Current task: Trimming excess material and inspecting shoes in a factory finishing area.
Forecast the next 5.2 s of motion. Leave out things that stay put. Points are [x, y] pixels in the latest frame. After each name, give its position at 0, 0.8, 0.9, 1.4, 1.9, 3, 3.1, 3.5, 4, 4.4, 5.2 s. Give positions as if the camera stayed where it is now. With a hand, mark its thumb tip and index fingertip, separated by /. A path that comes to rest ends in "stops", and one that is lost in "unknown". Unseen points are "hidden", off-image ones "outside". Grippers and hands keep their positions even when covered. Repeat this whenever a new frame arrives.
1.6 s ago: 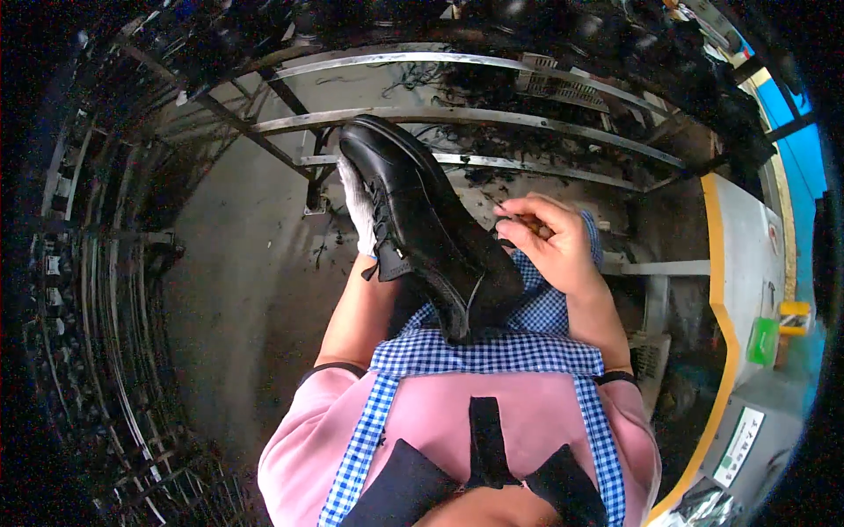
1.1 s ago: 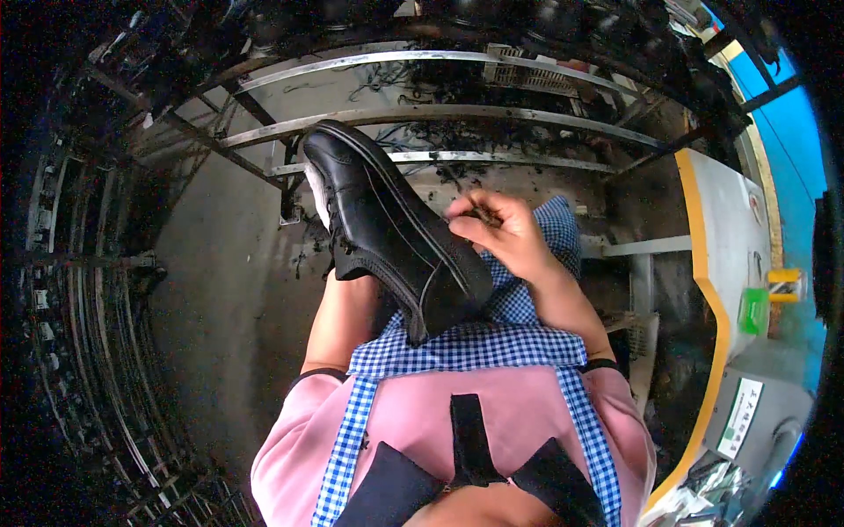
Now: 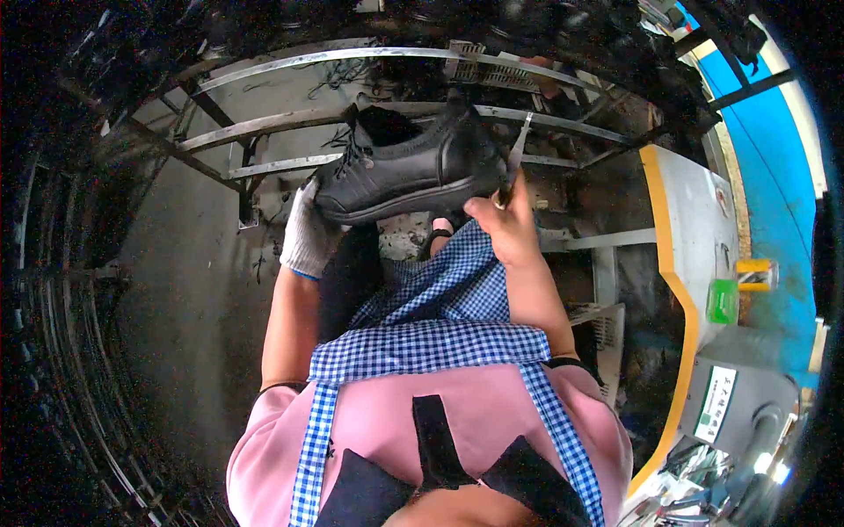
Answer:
black lace-up shoe: [411, 169] [439, 140] [496, 34] hidden hidden hidden hidden hidden hidden hidden hidden
black lace-up shoe: hidden hidden hidden hidden hidden [276, 178] [279, 190] [326, 175] [353, 205] [333, 231] [320, 233]
yellow-handled trimming knife: [514, 161] [609, 130] hidden hidden hidden [348, 226] [355, 229] [399, 231] [430, 232] [445, 233] [394, 195]
left hand: [316, 178]/[335, 167] [311, 167]/[335, 151] [338, 174]/[362, 163] [374, 181]/[388, 170] [374, 175]/[388, 168] [226, 194]/[276, 153] [222, 194]/[266, 156] [270, 196]/[272, 176] [289, 194]/[251, 149] [313, 228]/[285, 164] [215, 197]/[234, 170]
right hand: [467, 200]/[488, 151] [540, 201]/[554, 136] [640, 153]/[654, 84] unknown

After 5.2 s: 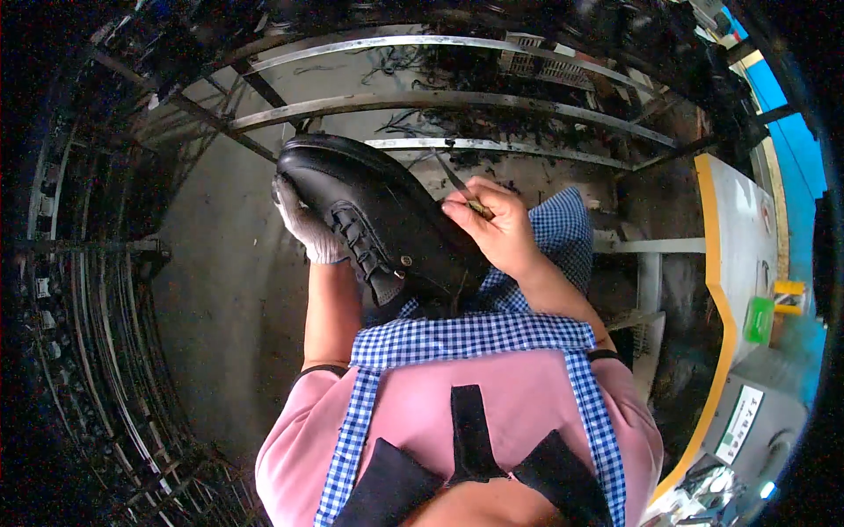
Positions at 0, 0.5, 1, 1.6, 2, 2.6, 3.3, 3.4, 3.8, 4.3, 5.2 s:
black lace-up shoe: [382, 221] [391, 202] [446, 177] [426, 172] [355, 77] hidden hidden hidden hidden hidden hidden
yellow-handled trimming knife: [462, 188] [495, 191] [537, 168] [555, 175] [516, 171] [451, 169] [456, 190] [458, 188] [457, 190] [469, 204] [490, 188]
left hand: [274, 179]/[294, 153] [277, 159]/[295, 140] [355, 183]/[378, 174] [336, 173]/[324, 144] [413, 265]/[341, 153] unknown
right hand: [449, 214]/[451, 196] [489, 215]/[493, 175] [491, 220]/[514, 160] [507, 221]/[521, 161] [430, 226]/[438, 148] [451, 220]/[472, 163] [449, 203]/[453, 173] [451, 199]/[455, 170] [447, 199]/[450, 176] [452, 210]/[455, 190] [480, 197]/[474, 148]

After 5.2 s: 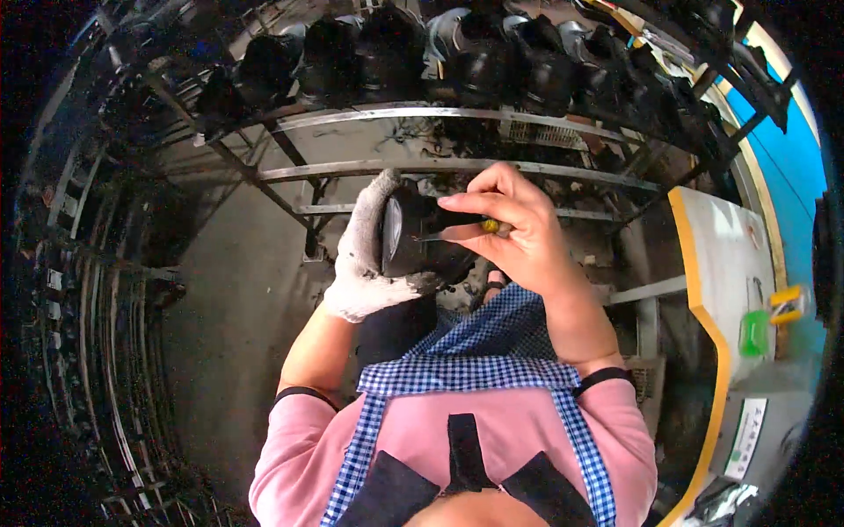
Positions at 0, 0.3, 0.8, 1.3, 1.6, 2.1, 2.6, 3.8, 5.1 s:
black lace-up shoe: [425, 237] [427, 247] [397, 219] [381, 227] [433, 237] [448, 254] [438, 286] [444, 296] [447, 297]
yellow-handled trimming knife: [462, 232] [459, 256] [488, 252] [493, 264] [552, 218] [527, 239] [472, 255] [488, 264] [488, 259]
left hand: [431, 285]/[382, 177] [441, 289]/[402, 192] [409, 248]/[354, 170] [316, 228]/[320, 182] [329, 231]/[354, 212] [385, 264]/[404, 255] [419, 279]/[421, 220] [450, 284]/[443, 240] [455, 287]/[447, 245]
right hand: [456, 241]/[446, 201] [465, 248]/[459, 229] [470, 257]/[475, 250] [468, 292]/[477, 295] [510, 247]/[518, 227] [482, 265]/[503, 219] [450, 280]/[453, 239] [523, 275]/[491, 262] [494, 278]/[488, 240]

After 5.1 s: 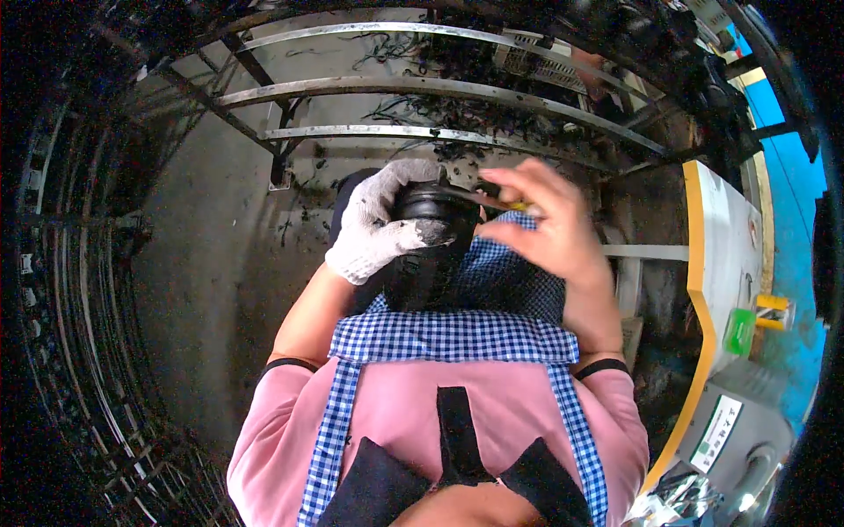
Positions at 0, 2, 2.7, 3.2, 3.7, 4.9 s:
yellow-handled trimming knife: [485, 200] [506, 157] [510, 175] hidden hidden [552, 145]
right hand: [490, 223]/[489, 177] [494, 170]/[494, 144] [494, 178]/[486, 176] [728, 162]/[701, 154] unknown

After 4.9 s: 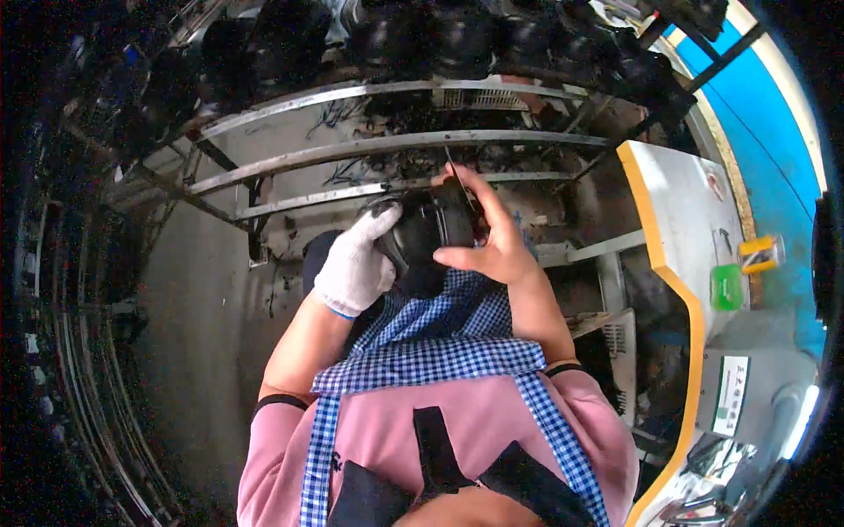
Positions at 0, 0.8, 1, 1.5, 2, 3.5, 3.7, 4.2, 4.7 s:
black lace-up shoe: [425, 237] [413, 250] [411, 246] [406, 240] [384, 214] [360, 217] [367, 223] [363, 216] [356, 219]
yellow-handled trimming knife: [459, 182] [457, 211] [461, 205] [463, 197] [454, 206] [434, 215] [434, 199] [436, 215] [427, 217]
left hand: [395, 212]/[416, 198] [435, 268]/[437, 247] [436, 270]/[438, 249] [431, 268]/[430, 236] [401, 244]/[405, 208] [412, 251]/[406, 215] [420, 242]/[413, 219] [398, 259]/[405, 221] [402, 244]/[392, 220]
right hand: [440, 256]/[458, 171] [452, 228]/[468, 198] [453, 221]/[468, 197] [452, 210]/[458, 197] [472, 228]/[465, 202] [454, 251]/[442, 219] [452, 240]/[443, 208] [460, 250]/[448, 224] [450, 249]/[439, 221]

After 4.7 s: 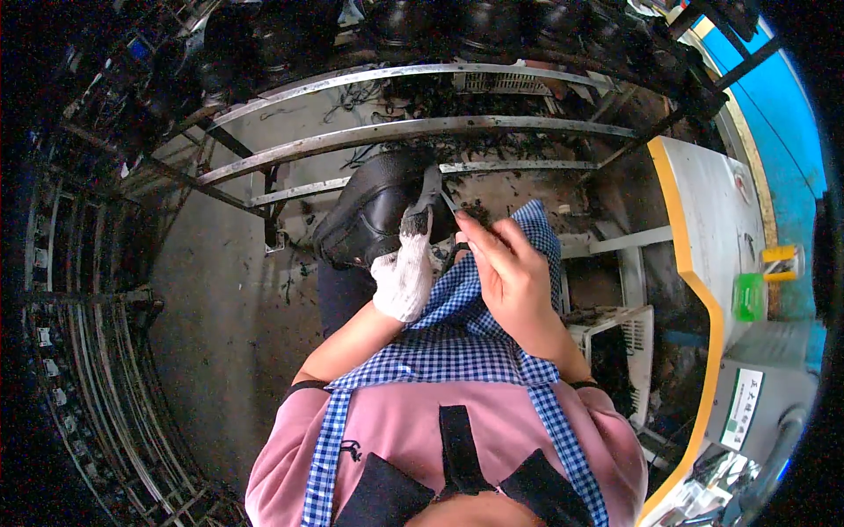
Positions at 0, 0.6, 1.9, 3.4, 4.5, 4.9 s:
black lace-up shoe: [377, 208] [388, 210] [426, 226] [418, 276] [409, 266] [410, 266]
yellow-handled trimming knife: [454, 208] [464, 216] [508, 179] [457, 251] [445, 219] [455, 225]
left hand: [425, 234]/[415, 208] [423, 245]/[431, 212] [455, 254]/[464, 232] [448, 260]/[439, 196] [424, 253]/[410, 197] [426, 252]/[411, 198]
right hand: [476, 243]/[466, 214] [489, 255]/[477, 225] [501, 213]/[497, 196] [493, 233]/[466, 220] [486, 242]/[457, 221] [506, 242]/[474, 223]

